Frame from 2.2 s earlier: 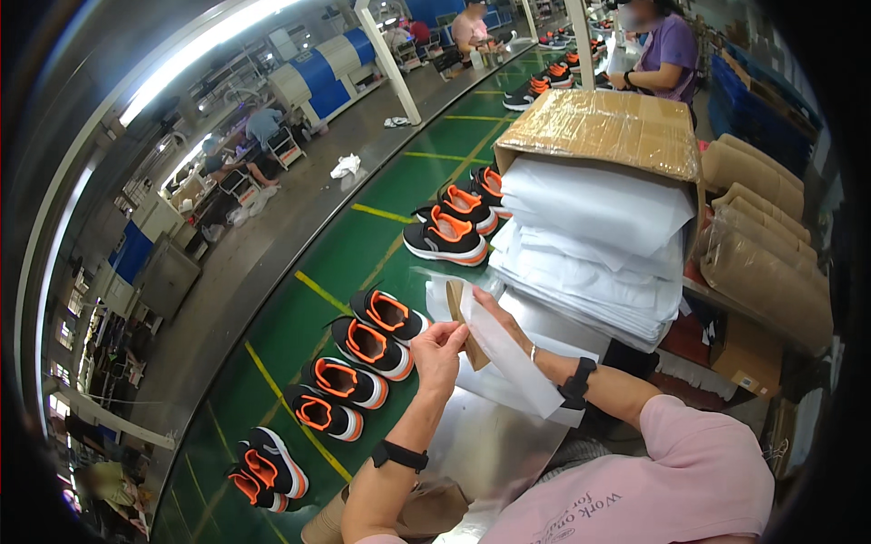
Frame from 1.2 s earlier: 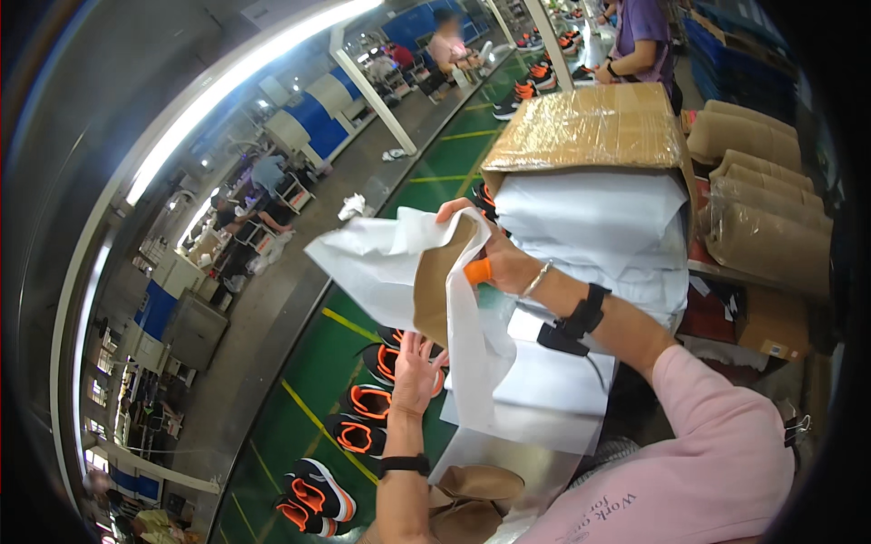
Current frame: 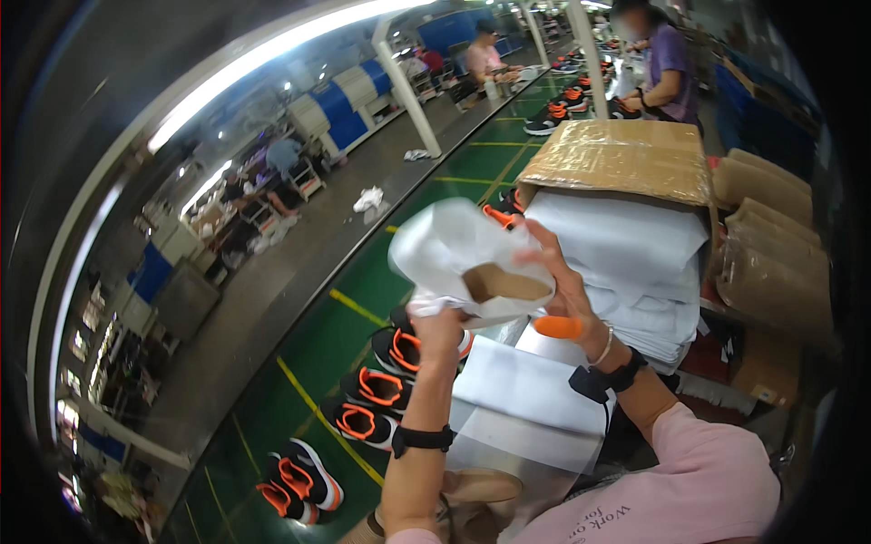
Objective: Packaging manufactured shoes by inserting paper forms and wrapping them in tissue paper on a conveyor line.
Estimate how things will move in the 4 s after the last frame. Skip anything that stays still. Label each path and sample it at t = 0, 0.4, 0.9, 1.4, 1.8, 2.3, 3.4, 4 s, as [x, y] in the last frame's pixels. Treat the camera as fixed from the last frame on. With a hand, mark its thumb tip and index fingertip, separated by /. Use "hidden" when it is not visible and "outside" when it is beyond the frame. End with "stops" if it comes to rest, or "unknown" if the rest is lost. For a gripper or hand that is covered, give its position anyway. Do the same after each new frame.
white tissue paper sheet: [460, 256] [472, 337] [416, 325] [412, 334] [412, 341] [412, 349] stops
brown paper shoe form: hidden hidden hidden hidden hidden [440, 482] [505, 484] [502, 500]
white tissue paper sheet: hidden hidden hidden hidden hidden [465, 427] [574, 437] [519, 467]
left hand: [462, 292]/[456, 279] [502, 350]/[492, 328] [398, 331]/[414, 333] [410, 339]/[405, 346] [419, 338]/[413, 344] [359, 396]/[350, 396] [503, 477]/[490, 462] [472, 470]/[471, 464]
right hand: [533, 312]/[530, 243] [447, 308]/[458, 280] [441, 348]/[440, 309] [421, 344]/[418, 321] [448, 368]/[437, 354] [433, 330]/[436, 321] [509, 413]/[508, 409] [532, 412]/[516, 399]

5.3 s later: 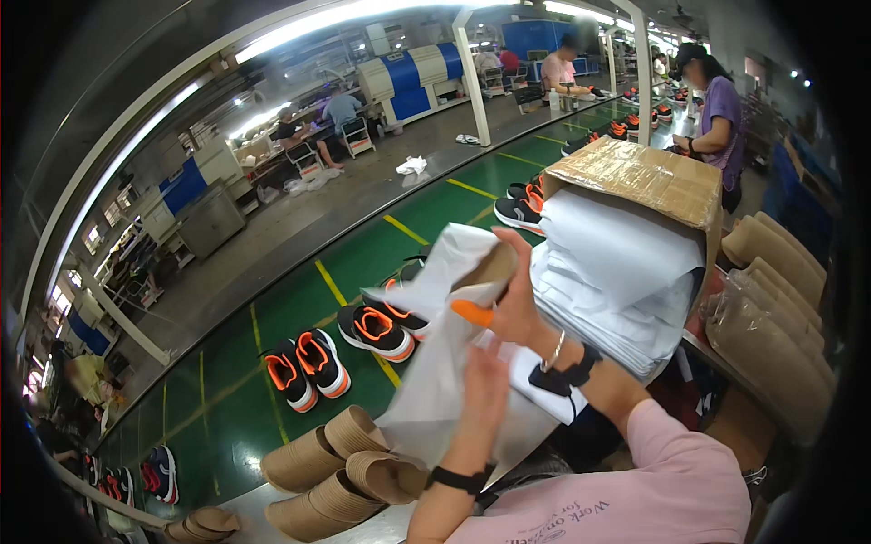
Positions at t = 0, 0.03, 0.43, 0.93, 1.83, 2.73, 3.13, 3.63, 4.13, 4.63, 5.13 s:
brown paper shoe form: [487, 272] [507, 274] [530, 252] hidden hidden hidden hidden hidden hidden hidden hidden
white tissue paper sheet: [446, 306] [456, 290] [502, 266] [385, 253] [386, 306] [386, 311] [386, 311] [386, 311] hidden hidden hidden
brown paper shoe form: hidden hidden hidden hidden hidden [357, 452] [379, 483] [369, 465] [361, 418] [413, 344] [473, 253]
white tissue paper sheet: hidden hidden hidden hidden hidden [482, 390] [449, 422] [413, 451] [407, 386] [404, 373] [429, 257]
left hand: [495, 362]/[500, 342] [461, 326]/[472, 313] [492, 271]/[487, 255] [384, 271]/[387, 263] [389, 304]/[380, 311] [341, 336]/[336, 331] [371, 515]/[369, 468] [379, 488]/[340, 439] [377, 429]/[361, 420] [425, 430]/[421, 401] [400, 246]/[417, 231]
right hand: [459, 306]/[496, 231] [468, 311]/[512, 237] [498, 253]/[519, 239] [399, 295]/[412, 246] [414, 332]/[401, 312] [467, 399]/[471, 386] [440, 425]/[440, 422] [387, 459]/[389, 458] [409, 349]/[395, 327] [362, 326]/[333, 295] [441, 267]/[509, 201]

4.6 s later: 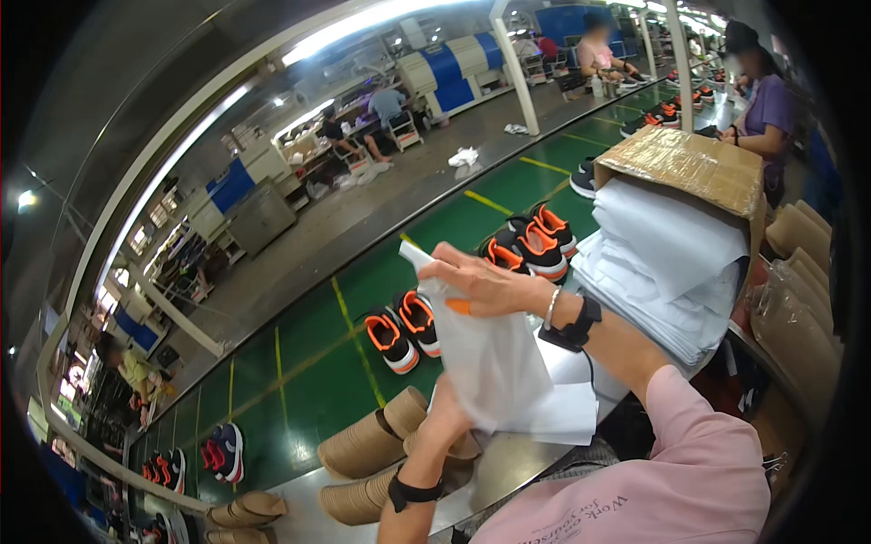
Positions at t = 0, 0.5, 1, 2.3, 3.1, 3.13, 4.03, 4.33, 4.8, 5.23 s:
brown paper shoe form: [497, 318] [546, 234] hidden hidden hidden hidden hidden hidden hidden hidden
white tissue paper sheet: [487, 347] [508, 239] [540, 255] [536, 233] [561, 269] [562, 267] hidden hidden hidden hidden
brown paper shoe form: hidden hidden hidden hidden hidden hidden [445, 439] [455, 444] [424, 459] [444, 447]
thin stack of white tissue sheets: [558, 412] [558, 412] [558, 412] [558, 412] [558, 412] [558, 412] [503, 393] [536, 385] [515, 415] [515, 415]
left hand: [504, 401]/[498, 375] [478, 231]/[490, 218] [533, 249]/[534, 231] [507, 248]/[516, 232] [539, 245]/[535, 242] [538, 243]/[534, 240] [445, 460]/[415, 431] [474, 447]/[429, 418] [444, 477]/[419, 427] [459, 462]/[428, 423]
right hand: [450, 305]/[424, 276] [527, 245]/[577, 188] [532, 209]/[539, 195] [551, 247]/[543, 223] [552, 271]/[557, 245] [551, 269]/[555, 245] [518, 389]/[521, 375] [552, 337]/[555, 316] [434, 470]/[435, 465] [468, 418]/[467, 417]

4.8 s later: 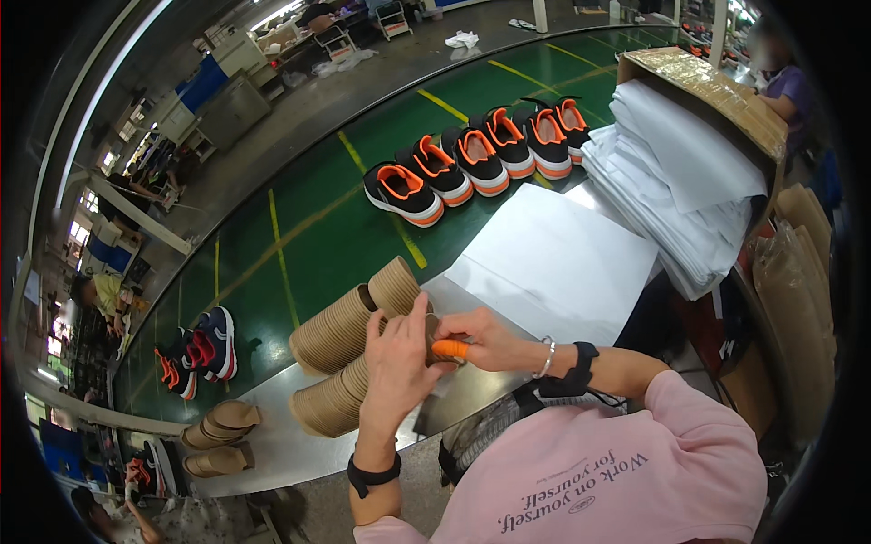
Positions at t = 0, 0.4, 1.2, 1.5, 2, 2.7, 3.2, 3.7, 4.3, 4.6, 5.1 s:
brown paper shoe form: [430, 340] [462, 322] [470, 284] [505, 260] [579, 140] hidden hidden hidden hidden hidden hidden
white tissue paper sheet: [551, 265] [551, 265] [527, 263] [521, 240] [544, 120] [531, 86] [541, 127] [533, 141] hidden hidden hidden
brown paper shoe form: hidden hidden hidden hidden hidden hidden hidden hidden [400, 284] [400, 304] [432, 258]
left hand: [451, 365]/[427, 299] [479, 342]/[441, 293] [488, 290]/[465, 282] [529, 274]/[520, 252] [517, 150]/[512, 133] [516, 84]/[507, 80] [514, 127]/[505, 120] [518, 116]/[513, 111] [396, 289]/[388, 251] [415, 332]/[398, 285] [454, 281]/[437, 221]
right hand: [441, 354]/[441, 348] [495, 285]/[491, 284] [530, 257]/[525, 258] [502, 232]/[484, 171] [558, 143]/[612, 105] [538, 130]/[549, 84] [561, 131]/[561, 114] [535, 137]/[535, 117] [466, 272]/[467, 260] [420, 312]/[420, 311] [450, 264]/[448, 261]

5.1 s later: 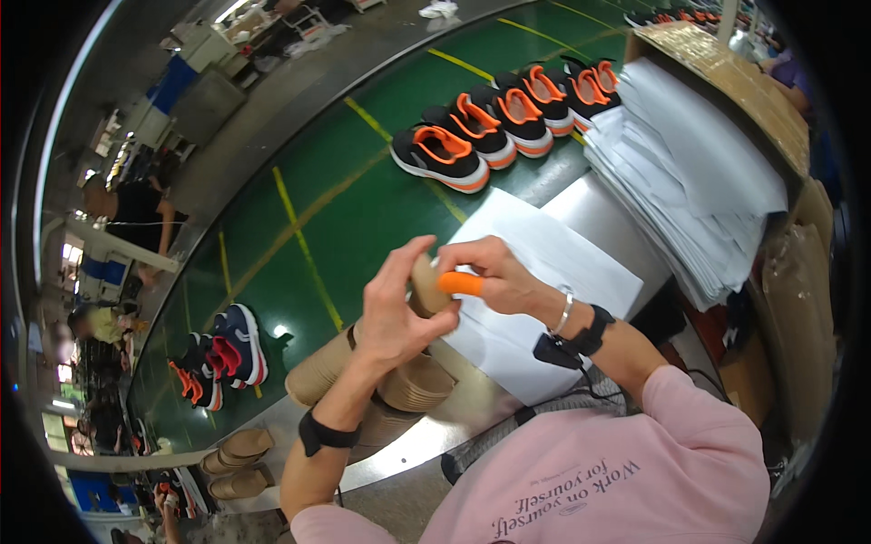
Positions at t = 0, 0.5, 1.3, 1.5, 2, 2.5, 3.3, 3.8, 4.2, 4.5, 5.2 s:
brown paper shoe form: [429, 286] [450, 242] [357, 306] [444, 368] [510, 337] [517, 235] hidden hidden hidden hidden hidden
white tissue paper sheet: [538, 288] [538, 288] [538, 288] [525, 272] [516, 253] [532, 237] [602, 160] [529, 103] [488, 121] [492, 128] [487, 118]
brown paper shoe form: hidden hidden [434, 236] [446, 221] [446, 221] [446, 221] [446, 221] [446, 221] [446, 221] [446, 221] [442, 203]
white tissue paper sheet: hidden hidden hidden hidden hidden hidden [531, 278] [531, 278] [531, 278] [531, 278] [515, 294]
left hand: [454, 304]/[431, 238] [462, 269]/[438, 209] [374, 288]/[319, 241] [480, 355]/[416, 312] [502, 342]/[496, 328] [532, 254]/[525, 227] [589, 155]/[575, 132] [487, 125]/[474, 123] [475, 111]/[463, 115] [485, 114]/[477, 117] [442, 216]/[432, 211]
right hand: [449, 286]/[447, 282] [474, 227]/[480, 233] [481, 222]/[472, 219] [478, 306]/[483, 287] [533, 225]/[525, 228] [526, 216]/[505, 167] [582, 119]/[607, 100] [543, 119]/[552, 92] [493, 128]/[495, 108] [513, 152]/[503, 130] [493, 343]/[495, 327]

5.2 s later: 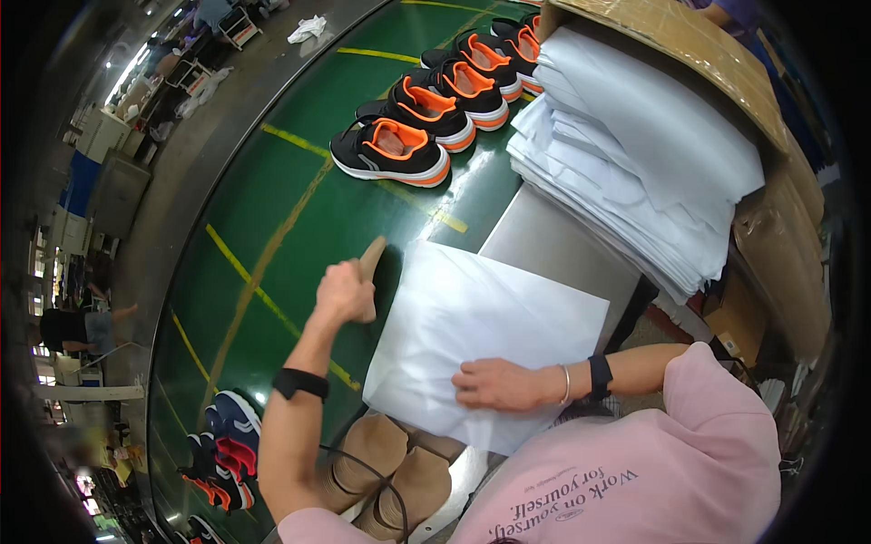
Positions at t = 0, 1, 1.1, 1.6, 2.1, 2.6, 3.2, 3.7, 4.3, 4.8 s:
brown paper shoe form: [367, 272] [453, 388] [447, 383] [433, 388] [423, 386] [437, 436] hidden hidden hidden hidden
white tissue paper sheet: [483, 343] [479, 348] [476, 368] [479, 398] [479, 398] [402, 413] [444, 337] [485, 413] [193, 413] [316, 344]
left hand: [374, 280]/[360, 274] [450, 381]/[430, 376] [450, 371]/[433, 365] [453, 374]/[444, 368] [445, 379]/[422, 365] [458, 391]/[426, 386] [452, 381]/[444, 306] [473, 377]/[417, 312] [200, 398]/[193, 382] [250, 416]/[230, 410]
right hand: [476, 405]/[472, 390] [520, 304]/[524, 300] [499, 344]/[499, 340] [550, 272]/[567, 262] [440, 377]/[438, 362] [443, 423]/[421, 410] [445, 419]/[578, 258] [374, 397]/[426, 279] [251, 419]/[216, 356] [357, 348]/[334, 312]

